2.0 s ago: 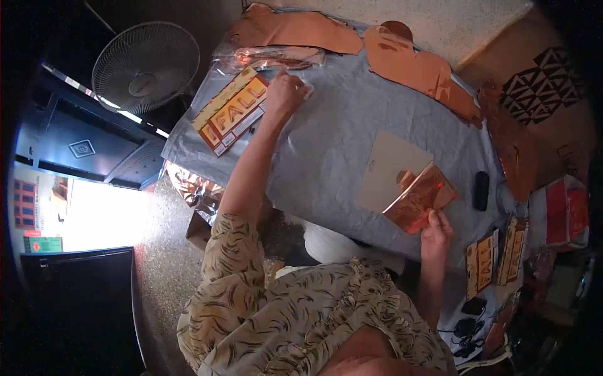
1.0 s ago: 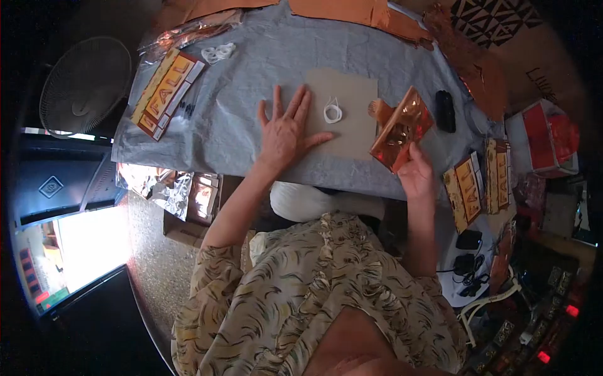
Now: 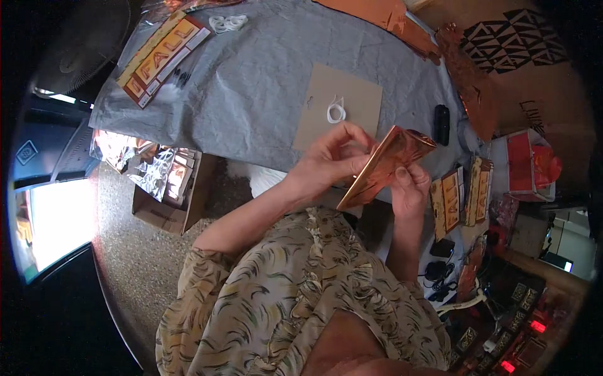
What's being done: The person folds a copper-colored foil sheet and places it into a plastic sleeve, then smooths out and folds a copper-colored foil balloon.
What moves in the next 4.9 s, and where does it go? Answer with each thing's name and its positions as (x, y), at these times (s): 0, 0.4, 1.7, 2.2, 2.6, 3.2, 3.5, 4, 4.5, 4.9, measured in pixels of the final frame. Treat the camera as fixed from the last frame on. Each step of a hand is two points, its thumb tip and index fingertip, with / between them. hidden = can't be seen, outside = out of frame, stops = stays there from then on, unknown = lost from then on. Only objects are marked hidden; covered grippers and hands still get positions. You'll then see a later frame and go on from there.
folded copper foil balloon: (386, 165) (363, 170) (338, 110) (338, 112) (340, 114) stops
left hand: (366, 160)/(369, 149) (335, 169)/(348, 166) (340, 108)/(333, 112) (345, 133)/(360, 98) (338, 133)/(355, 93) (320, 138)/(343, 83) (320, 136)/(343, 84) (354, 141)/(373, 100) stops
right hand: (402, 173)/(396, 153) (382, 174)/(377, 171) (350, 130)/(358, 98) (349, 131)/(357, 101) (349, 132)/(362, 98) (351, 145)/(363, 97) (353, 147)/(365, 98) (354, 149)/(369, 101) (472, 132)/(473, 134) (465, 130)/(465, 132)

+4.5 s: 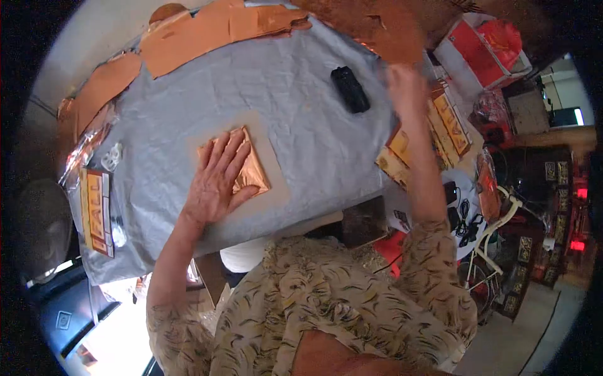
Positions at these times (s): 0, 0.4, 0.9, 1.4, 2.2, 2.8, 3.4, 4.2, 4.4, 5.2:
folded copper foil balloon: (241, 164) (241, 164) (241, 164) (241, 164) (241, 164) (240, 165) (236, 166) (241, 164) (238, 164) (247, 148)
thin translucent straw: hidden hidden (265, 104) (245, 122) hidden hidden hidden hidden hidden (322, 110)
right hand: (388, 72)/(391, 72) (386, 70)/(389, 72) (258, 94)/(255, 94) (238, 102)/(237, 106) (316, 91)/(316, 85) (251, 155)/(239, 137) (265, 190)/(238, 137) (262, 181)/(243, 133) (269, 151)/(273, 128) (264, 156)/(263, 153)

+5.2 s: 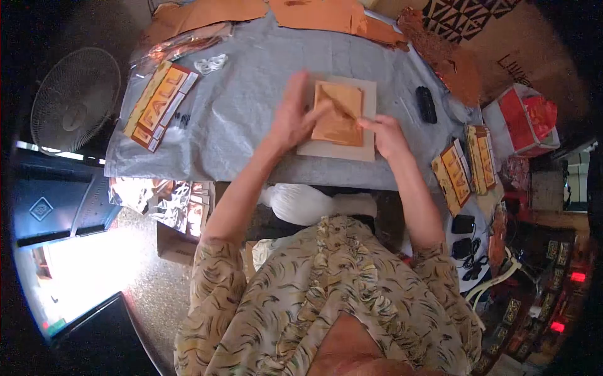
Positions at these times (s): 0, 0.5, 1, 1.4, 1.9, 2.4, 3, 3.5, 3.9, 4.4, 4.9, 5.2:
folded copper foil balloon: (338, 114) (377, 124) (383, 183) (381, 184) (374, 174) (371, 149) (362, 147) (359, 149) (357, 152) (355, 155) (367, 153) (387, 153)
tan cardboard backing card: (337, 118) (360, 132) (385, 183) (384, 186) (377, 175) (366, 152) (357, 150) (353, 151) (352, 154) (351, 155) (364, 154) (383, 154)
clear plastic sleeve with printed warning: hidden hidden hidden hidden hidden hidden hidden hidden hidden (158, 134) (158, 96) (206, 61)
yellow FALL printed card: (162, 105) (162, 105) (162, 105) (162, 105) (162, 105) (162, 105) (162, 105) (159, 99) (157, 100) (153, 90) (164, 101) (164, 101)
left hand: (330, 107)/(304, 70) (342, 118)/(347, 124) (360, 134)/(353, 136) (402, 107)/(405, 106) (389, 142)/(395, 135) (218, 115)/(220, 106) (153, 126)/(145, 116) (170, 143)/(172, 129) (168, 143)/(172, 133) (144, 118)/(143, 113) (133, 85)/(135, 77) (172, 34)/(186, 26)
right hand: (360, 120)/(355, 120) (390, 139)/(368, 134) (402, 191)/(397, 187) (404, 195)/(399, 189) (397, 181)/(391, 176) (389, 161)/(386, 154) (380, 158)/(379, 155) (377, 160)/(375, 152) (377, 163)/(375, 155) (375, 163)/(372, 160) (386, 166)/(383, 158) (404, 167)/(402, 159)

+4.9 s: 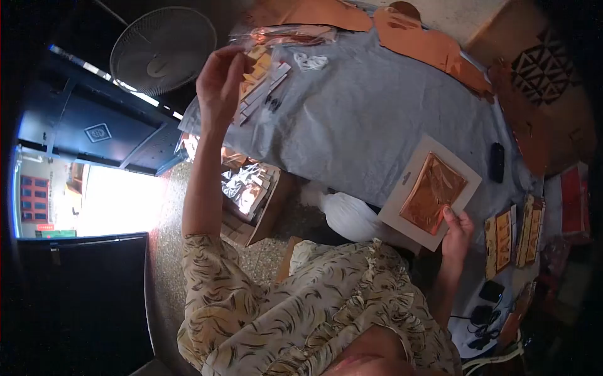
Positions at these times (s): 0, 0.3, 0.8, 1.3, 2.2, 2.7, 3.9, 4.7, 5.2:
folded copper foil balloon: (433, 193) (451, 199) (474, 208) (466, 204) (448, 210) (436, 211) (433, 214) (454, 215) (457, 218)
tan cardboard backing card: (431, 193) (447, 198) (471, 207) (462, 204) (443, 211) (435, 211) (432, 215) (451, 216) (455, 218)
clear plastic sleeve with printed warning: (261, 77) (318, 62) (428, 50) (393, 116) (397, 142) (397, 142) (399, 145) (404, 169) (400, 154)
left hand: (239, 59)/(242, 52) (291, 26)/(305, 23) (389, 5)/outside (369, 122)/(354, 105) (407, 174)/(404, 155) (405, 176)/(400, 160) (402, 168)/(401, 156) (370, 158)/(380, 157) (432, 140)/(438, 135)
right hand: (446, 211)/(446, 202) (461, 217)/(461, 208) (480, 228)/(479, 218) (474, 223)/(473, 214) (459, 226)/(457, 219) (451, 224)/(448, 217) (448, 226)/(446, 221) (465, 231)/(463, 224) (470, 235)/(468, 226)

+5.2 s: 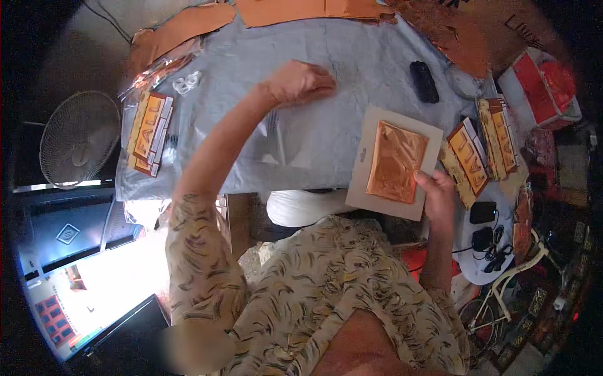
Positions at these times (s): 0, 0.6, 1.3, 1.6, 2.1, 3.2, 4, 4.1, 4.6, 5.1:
folded copper foil balloon: (397, 163) (368, 155) (360, 146) (357, 139) (356, 143) (344, 138) (324, 135) (324, 134) (320, 134) (306, 134)
tan cardboard backing card: (394, 164) (368, 157) (361, 150) (357, 143) (357, 145) (344, 141) (325, 137) (325, 138) (319, 137) (306, 137)
clear plastic sleeve with printed warning: (300, 127) (288, 115) (288, 120) (286, 130) (283, 136) (279, 143) (271, 142) (273, 141) (272, 141) (264, 141)
left hand: (328, 95)/(333, 86) (305, 143)/(292, 126) (301, 149)/(298, 145) (308, 153)/(303, 151) (312, 155)/(306, 153) (315, 158)/(308, 159) (326, 147)/(329, 115) (327, 145)/(330, 111) (307, 157)/(297, 114) (309, 156)/(296, 111)
right hand: (419, 175)/(414, 166) (392, 161)/(387, 155) (384, 151)/(379, 146) (381, 144)/(377, 142) (381, 147)/(378, 142) (367, 142)/(364, 137) (344, 135)/(343, 131) (345, 135)/(344, 132) (342, 137)/(344, 134) (327, 133)/(325, 132)

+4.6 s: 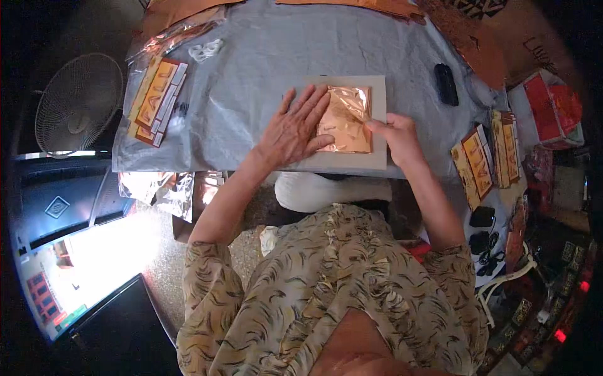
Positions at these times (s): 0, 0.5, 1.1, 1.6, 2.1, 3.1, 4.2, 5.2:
folded copper foil balloon: (343, 119) (330, 117) (325, 112) (343, 94) (315, 109) (334, 90) (331, 96) (329, 96)
tan cardboard backing card: (342, 122) (329, 120) (323, 115) (343, 98) (316, 111) (333, 94) (330, 97) (326, 100)
clear plastic sleeve with printed warning: (297, 118) (289, 118) (285, 115) (314, 92) (295, 106) (324, 92) (319, 96) (319, 98)
left hand: (332, 140)/(327, 95) (335, 139)/(328, 92) (326, 133)/(315, 82) (263, 98)/(249, 68) (301, 110)/(318, 90) (266, 95)/(267, 81) (290, 129)/(290, 64) (286, 134)/(289, 64)
right hand: (366, 124)/(367, 122) (352, 119)/(349, 118) (348, 115)/(346, 114) (370, 105)/(366, 104) (348, 121)/(341, 116) (362, 98)/(357, 96) (375, 101)/(366, 100) (360, 100)/(357, 100)

